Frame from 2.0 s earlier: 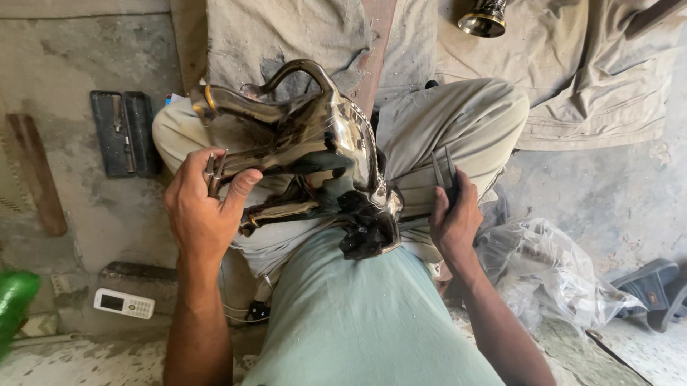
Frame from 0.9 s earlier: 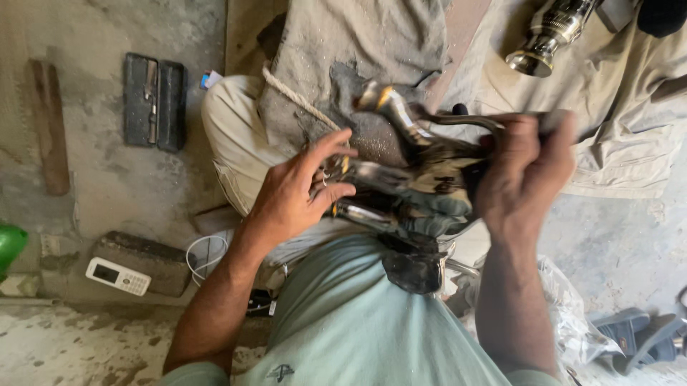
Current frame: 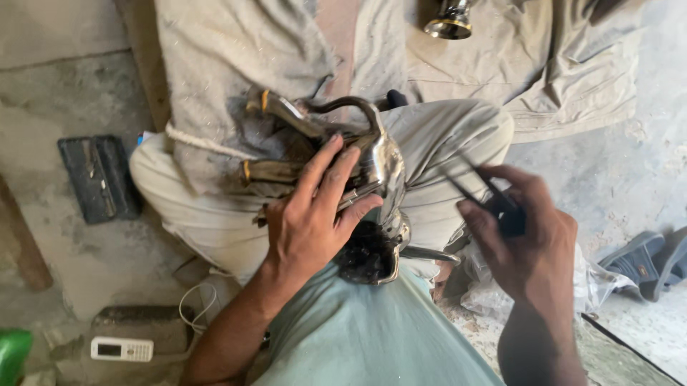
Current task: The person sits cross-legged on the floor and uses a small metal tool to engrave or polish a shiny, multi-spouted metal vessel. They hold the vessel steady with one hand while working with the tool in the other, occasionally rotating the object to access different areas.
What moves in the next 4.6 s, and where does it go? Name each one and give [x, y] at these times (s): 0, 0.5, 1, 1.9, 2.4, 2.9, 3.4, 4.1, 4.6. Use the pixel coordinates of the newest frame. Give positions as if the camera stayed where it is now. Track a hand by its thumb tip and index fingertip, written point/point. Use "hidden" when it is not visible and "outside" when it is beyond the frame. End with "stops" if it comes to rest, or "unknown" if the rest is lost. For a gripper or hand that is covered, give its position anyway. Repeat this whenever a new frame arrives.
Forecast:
shiny metal elephant statue: [349, 172] [364, 177] [365, 179] [357, 187] [360, 186] [364, 184] [357, 191] [354, 176] [412, 158]
dark metal dividers: [488, 196] [442, 201] [427, 201] [432, 205] [413, 198] [427, 194] [465, 158] hidden hidden
dark-handled scribing tool: [360, 194] [367, 189] hidden hidden hidden hidden [349, 107] hidden hidden
small steel chisel: [354, 191] [362, 181] hidden hidden hidden hidden [346, 103] hidden hidden
left hand: [375, 199]/[349, 151] [398, 195]/[354, 154] [381, 189]/[351, 153] [336, 130]/[343, 94] [339, 125]/[343, 92] [345, 129]/[345, 92] [340, 123]/[336, 91] [290, 222]/[271, 207] [347, 155]/[317, 162]
right hand: [461, 206]/[487, 169] [435, 227]/[432, 174] [428, 229]/[429, 188] [491, 239]/[428, 232] [461, 210]/[427, 203] [427, 225]/[429, 184] [478, 164]/[482, 157] [359, 156]/[379, 99] [445, 47]/[414, 58]

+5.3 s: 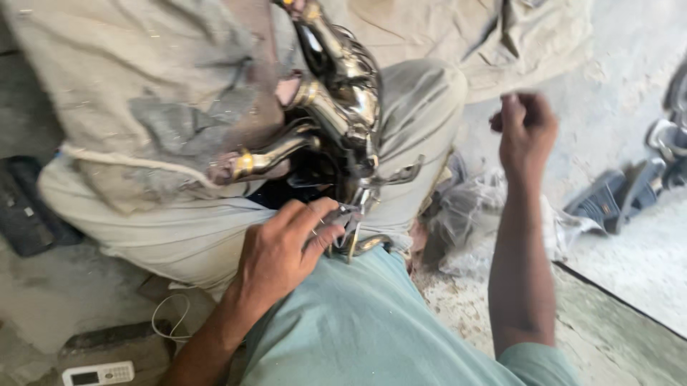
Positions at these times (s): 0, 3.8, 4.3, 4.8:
flat wooden mallet stick: hidden [305, 97] [174, 92] [179, 82]
grey-beige work cloth: [156, 91] hidden [59, 66] [59, 66]
small silver drawing compass: hidden hidden [197, 188] [70, 269]
right hand: [493, 88]/[487, 93] [296, 201]/[304, 171] [169, 142]/[183, 108] [159, 132]/[176, 99]

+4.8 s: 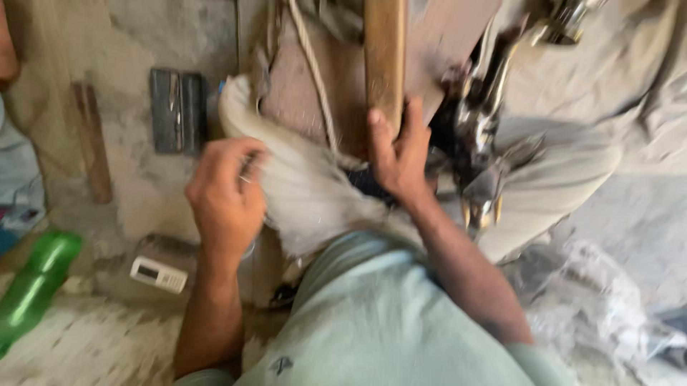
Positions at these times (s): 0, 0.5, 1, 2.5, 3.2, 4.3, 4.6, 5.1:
shiny metal elephant statue: [478, 134] [478, 134] [478, 134] [477, 124] [680, 54] [361, 4] outside outside
flat wooden mallet stick: [384, 59] [385, 63] [384, 45] [413, 213] stops
black tool case: [177, 112] [177, 112] [173, 102] [202, 166] stops
grey-beige work cloth: [333, 16] [333, 16] [333, 16] outside [374, 64] [372, 105] stops
dark-handled scribing tool: hidden hidden hidden [388, 11] hidden [257, 95] [274, 117] [304, 154]
small steel chisel: hidden hidden hidden [385, 5] hidden [248, 93] [266, 108] [301, 134]
small silver drawing compass: [249, 166] [142, 156] [163, 95] hidden hidden hidden hidden hidden
left hand: [254, 158]/[255, 141] [152, 133]/[130, 126] [220, 91]/[119, 37] outside [392, 202]/[386, 190] [281, 97]/[274, 85] [346, 136]/[327, 125] [326, 151]/[311, 129]
right hand: [367, 88]/[384, 69] [360, 92]/[373, 82] [350, 75]/[368, 61] [451, 214]/[459, 207] [642, 236]/[655, 249] outside outside outside

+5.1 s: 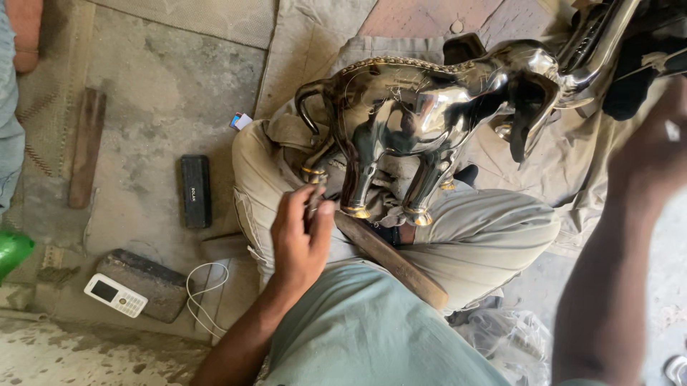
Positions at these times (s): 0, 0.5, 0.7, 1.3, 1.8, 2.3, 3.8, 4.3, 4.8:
shiny metal elephant statue: [424, 107] [424, 107] [424, 107] [424, 107] [417, 99] [409, 97] [419, 113] [420, 106] [415, 103]
dark-handled scribing tool: [315, 204] [366, 216] [372, 226] [352, 250] [452, 157] [418, 139] [433, 75] [420, 112] [397, 142]
small steel chisel: [316, 187] [348, 219] [355, 235] [335, 246] hidden hidden hidden hidden hidden
left hand: [334, 204]/[324, 183] [360, 242]/[367, 205] [364, 250]/[370, 213] [356, 263]/[333, 203] [384, 189]/[339, 145] [375, 197]/[355, 151] [388, 201]/[374, 161] [384, 198]/[375, 161] [379, 197]/[367, 156]
right hand: [667, 85]/[658, 85] [414, 255]/[424, 238] [403, 262]/[389, 242] [389, 228]/[374, 215] [428, 125]/[429, 114] [390, 123]/[399, 104] [389, 79]/[398, 72] [386, 96]/[396, 90] [373, 124]/[378, 122]

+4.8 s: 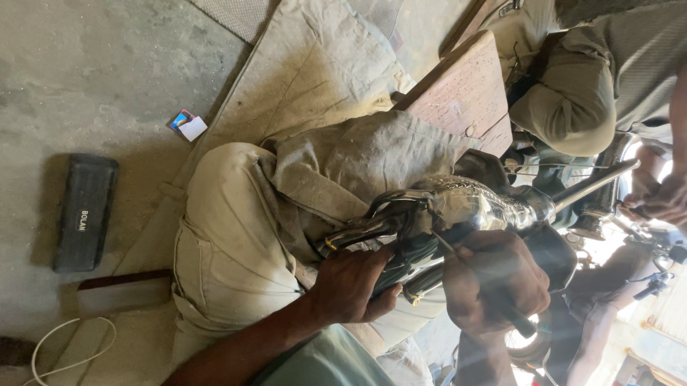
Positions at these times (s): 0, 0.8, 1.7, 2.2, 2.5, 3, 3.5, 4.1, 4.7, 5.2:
shiny metal elephant statue: [456, 214] [456, 216] [455, 218] [456, 217] [460, 217] [447, 211] [442, 212] [444, 213] [452, 211] [456, 213]
dark-handled scribing tool: [496, 292] [479, 310] [466, 317] [465, 324] [474, 317] [525, 274] [547, 241] [543, 258] [524, 305] [506, 321]
left hand: [398, 288]/[394, 244] [397, 287]/[390, 246] [395, 289]/[385, 237] [395, 292]/[383, 240] [394, 290]/[382, 241] [396, 287]/[388, 251] [399, 288]/[387, 258] stops
right hand: [455, 251]/[469, 258] [439, 264]/[450, 267] [436, 273]/[440, 281] [430, 277]/[434, 285] [437, 276]/[443, 277] [473, 219]/[489, 226] [486, 210]/[489, 204] [483, 220]/[482, 220] [459, 238]/[473, 244] [447, 250]/[460, 260]

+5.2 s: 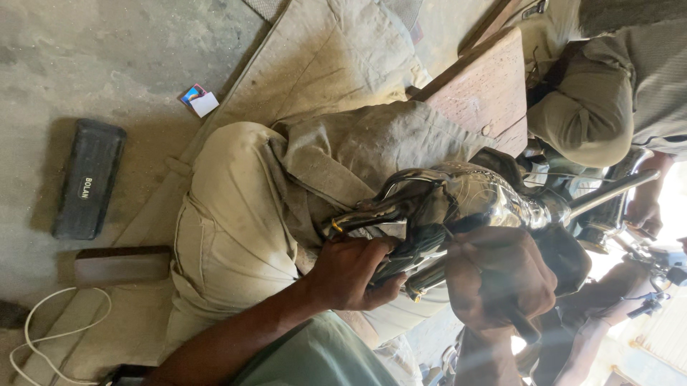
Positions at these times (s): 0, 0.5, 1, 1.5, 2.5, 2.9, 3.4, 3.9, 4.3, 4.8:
shiny metal elephant statue: [467, 206] [468, 207] [472, 206] [471, 208] [473, 208] [472, 208] [472, 208] [458, 207] [469, 227] [469, 227]
dark-handled scribing tool: [515, 316] [493, 313] [482, 316] [469, 324] [456, 328] [447, 327] [440, 328] [574, 383] [572, 289] [556, 302]
small steel chisel: hidden hidden hidden hidden hidden hidden [380, 240] [389, 215] [399, 190] [415, 149]
left hand: [401, 279]/[392, 249] [400, 279]/[393, 245] [400, 280]/[392, 246] [400, 281]/[390, 242] [401, 298]/[385, 231] [396, 310]/[382, 230] [391, 301]/[381, 226] [390, 296]/[372, 220] [417, 252]/[400, 194] [428, 157]/[410, 140]
right hand: [457, 241]/[470, 251] [447, 255]/[462, 267] [441, 261]/[453, 274] [434, 272]/[445, 280] [427, 279]/[432, 286] [413, 281]/[423, 289] [403, 284]/[412, 292] [553, 292]/[562, 302] [570, 250]/[574, 257] [560, 265]/[565, 273]

